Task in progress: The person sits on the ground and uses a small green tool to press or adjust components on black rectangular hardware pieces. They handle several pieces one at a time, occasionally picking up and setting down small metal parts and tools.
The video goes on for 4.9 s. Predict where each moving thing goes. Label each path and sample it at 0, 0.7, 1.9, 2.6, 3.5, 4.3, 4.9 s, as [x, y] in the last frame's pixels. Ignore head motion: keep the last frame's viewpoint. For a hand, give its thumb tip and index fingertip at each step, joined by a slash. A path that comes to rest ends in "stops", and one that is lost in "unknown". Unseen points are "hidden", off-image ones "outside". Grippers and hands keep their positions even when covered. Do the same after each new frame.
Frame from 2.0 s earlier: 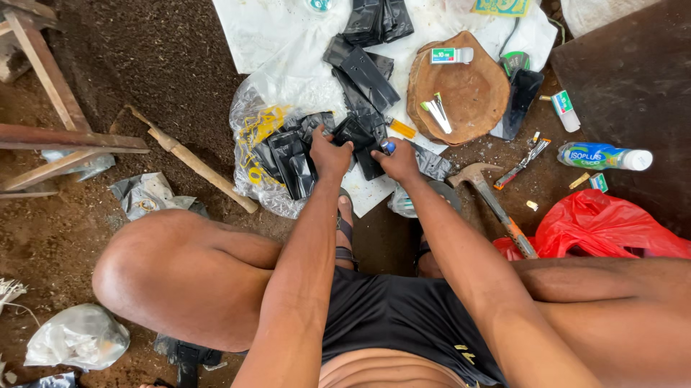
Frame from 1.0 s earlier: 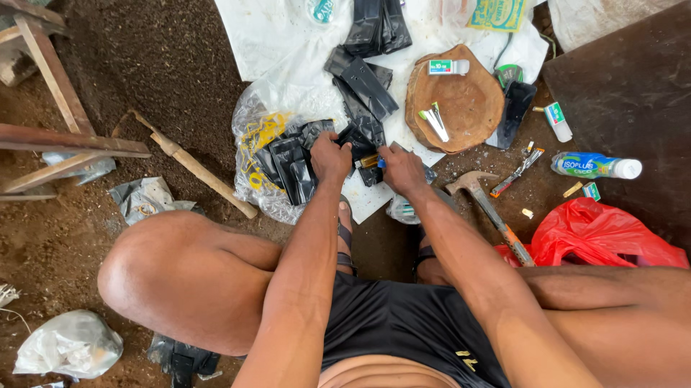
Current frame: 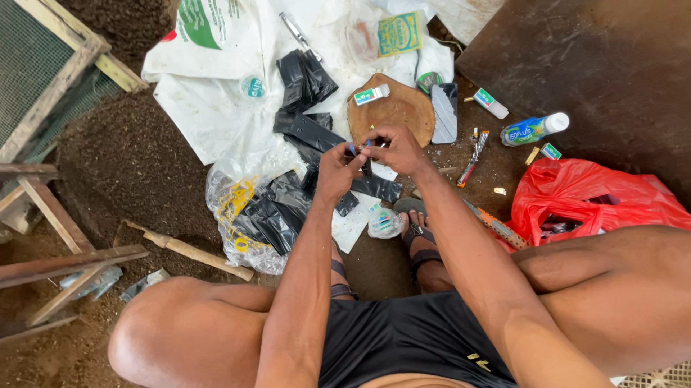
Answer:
blue-tipped metal stapler: [357, 151] [351, 171] [362, 176] [372, 157] [351, 144] [350, 142] [351, 139]
left hand: [364, 156]/[362, 152] [351, 148]/[360, 153] [355, 173]/[372, 150] [357, 153]/[359, 159] [345, 145]/[349, 138] stops
right hand: [364, 152]/[363, 144] [373, 160]/[362, 133] [382, 158]/[377, 151] [388, 148]/[384, 140] [395, 90]/[398, 87] [389, 92]/[393, 89] [414, 103]/[412, 95]

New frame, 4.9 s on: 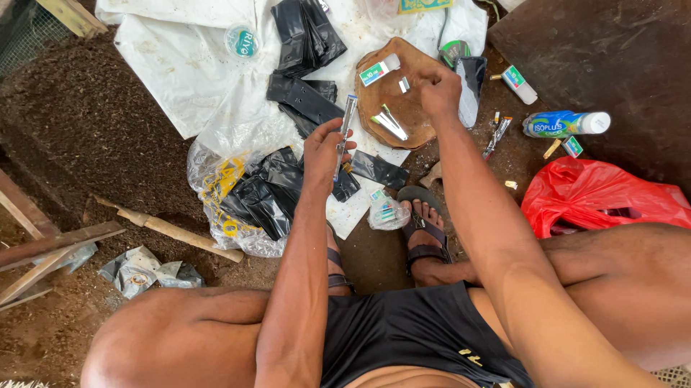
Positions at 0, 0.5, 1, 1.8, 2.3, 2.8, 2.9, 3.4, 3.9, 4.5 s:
blue-tipped metal stapler: [345, 129] [345, 129] [349, 130] [349, 128] [346, 133] [345, 138] [344, 140] [317, 166] [286, 195] [287, 195]
left hand: [338, 135]/[341, 122] [338, 134]/[341, 121] [343, 133]/[346, 122] [335, 129]/[343, 128] [329, 133]/[338, 133] [330, 137]/[337, 135] [328, 139]/[335, 137] [297, 161]/[305, 162] [272, 187]/[282, 180] [275, 188]/[285, 176]
right hand: [420, 83]/[418, 73] [415, 94]/[419, 80] [422, 105]/[432, 93] [413, 102]/[424, 91] [425, 101]/[418, 90] [420, 99]/[420, 94] [420, 101]/[421, 96] [352, 106]/[354, 96] [305, 193]/[300, 181] [306, 190]/[300, 181]

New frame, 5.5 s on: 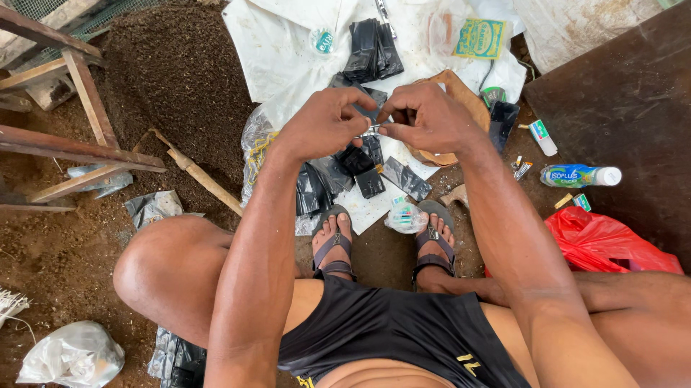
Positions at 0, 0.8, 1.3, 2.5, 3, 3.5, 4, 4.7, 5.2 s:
blue-tipped metal stapler: [369, 129] [372, 144] [379, 117] [383, 116] [490, 107] stops
green-tipped metal stapler: [433, 129] [433, 129] [433, 129] [433, 129] [433, 129] [426, 126] [369, 115] [382, 108] [381, 142]
left hand: [365, 123]/[371, 106] [360, 143]/[347, 133] [371, 119]/[358, 130] [373, 126]/[369, 128] [394, 136]/[390, 137] [394, 140]/[387, 139] [376, 125]/[369, 122] [359, 111]/[353, 106] [396, 113]/[393, 141]
right hand: [382, 134]/[386, 124] [374, 158]/[369, 146] [385, 123]/[378, 109] [383, 150]/[393, 142] [472, 132]/[485, 130] [429, 136]/[440, 125] [376, 130]/[388, 123] [414, 102]/[412, 90] [410, 121]/[399, 109]

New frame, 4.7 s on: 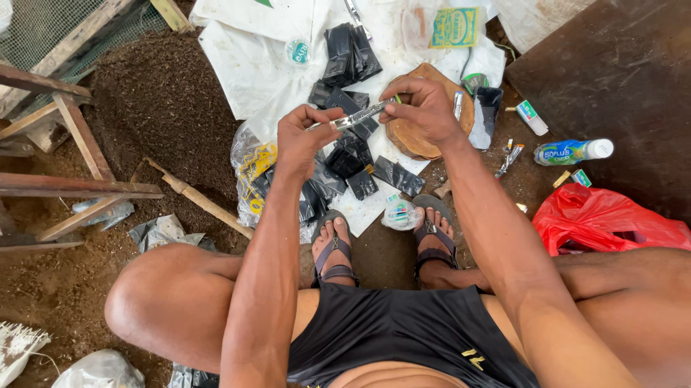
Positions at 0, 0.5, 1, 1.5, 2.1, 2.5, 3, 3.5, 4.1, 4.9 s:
green-tipped metal stapler: [358, 115] [363, 148] [363, 151] [353, 165] [356, 160] [359, 164] [361, 160] [369, 145] [369, 119] [379, 130]
strip of staples: hidden hidden hidden hidden [444, 99] [431, 118] hidden hidden [430, 120] [425, 123]
left hand: [334, 123]/[327, 119] [370, 121]/[373, 147] [375, 132]/[373, 156] [366, 138]/[375, 147] [365, 135]/[369, 140] [368, 141]/[374, 149] [371, 134]/[365, 112] [376, 134]/[382, 128] [360, 110]/[364, 123] [371, 118]/[365, 131]
right hand: [387, 107]/[383, 96] [385, 127]/[374, 116] [376, 140]/[365, 130] [447, 104]/[460, 88] [447, 106]/[447, 93] [432, 122]/[431, 104] [374, 124]/[377, 122] [385, 105]/[391, 106] [439, 124]/[428, 112] [431, 121]/[428, 119]

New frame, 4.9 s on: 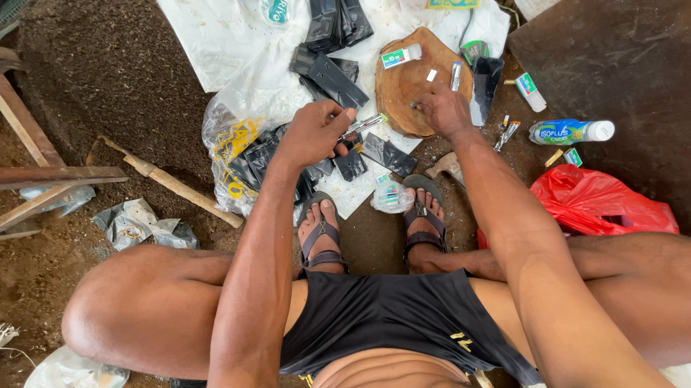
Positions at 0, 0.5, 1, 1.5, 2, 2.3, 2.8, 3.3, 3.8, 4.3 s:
green-tipped metal stapler: [363, 125] [357, 121] [333, 133] [327, 146] [332, 149] [332, 148] [331, 150] [325, 177] [333, 126] [323, 117]
strip of staples: [413, 106] [405, 86] [337, 113] hidden hidden hidden hidden hidden hidden hidden
left hand: [354, 113]/[347, 125] [345, 121]/[337, 119] [325, 146]/[315, 126] [322, 155]/[313, 130] [325, 157]/[320, 131] [328, 160]/[323, 133] [314, 166]/[312, 140] [297, 181]/[305, 166] [314, 150]/[309, 139] [319, 136]/[311, 128]
right hand: [420, 104]/[416, 101] [409, 90]/[413, 82] [348, 124]/[348, 108] [353, 145]/[350, 133] [354, 145]/[356, 140] [358, 142]/[359, 139] [363, 158]/[353, 137] [342, 181]/[332, 167] [334, 136]/[334, 110] [339, 124]/[344, 101]

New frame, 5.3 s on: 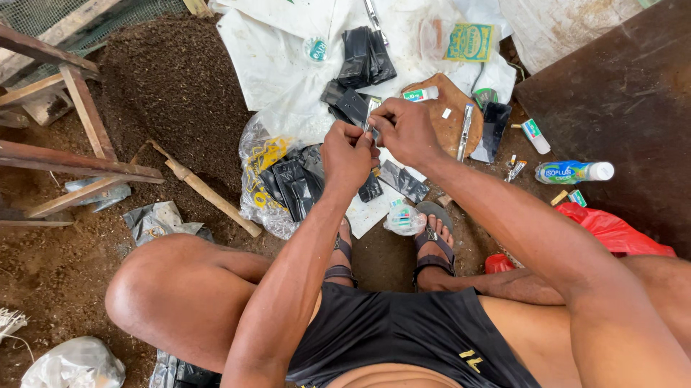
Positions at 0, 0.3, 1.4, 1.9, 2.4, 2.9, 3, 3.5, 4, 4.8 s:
green-tipped metal stapler: [369, 121] [368, 122] [356, 133] [363, 123] [385, 153] [390, 162] [390, 162] [387, 163] [380, 162] [394, 165]
folded black plastic bag: [368, 186] [368, 186] [368, 186] [368, 186] [368, 186] [368, 186] [361, 169] [361, 169] [360, 165] [363, 160]
small yellow tool: [376, 171] [376, 171] [376, 171] [376, 171] [376, 171] [376, 171] [376, 171] [368, 169] [367, 167] [371, 155]
left hand: [368, 134]/[362, 137] [372, 140]/[361, 127] [356, 127]/[345, 121] [357, 123]/[364, 128] [350, 154]/[353, 157] [354, 182]/[355, 181] [356, 180]/[358, 178] [356, 166]/[354, 159] [356, 171]/[355, 156] [355, 149]/[342, 153]
right hand: [373, 121]/[375, 123] [374, 122]/[380, 117] [388, 122]/[377, 89] [369, 128]/[374, 118] [382, 148]/[391, 148] [388, 172]/[388, 167] [385, 171]/[387, 169] [377, 173]/[387, 164] [362, 168]/[385, 163] [370, 156]/[372, 155]

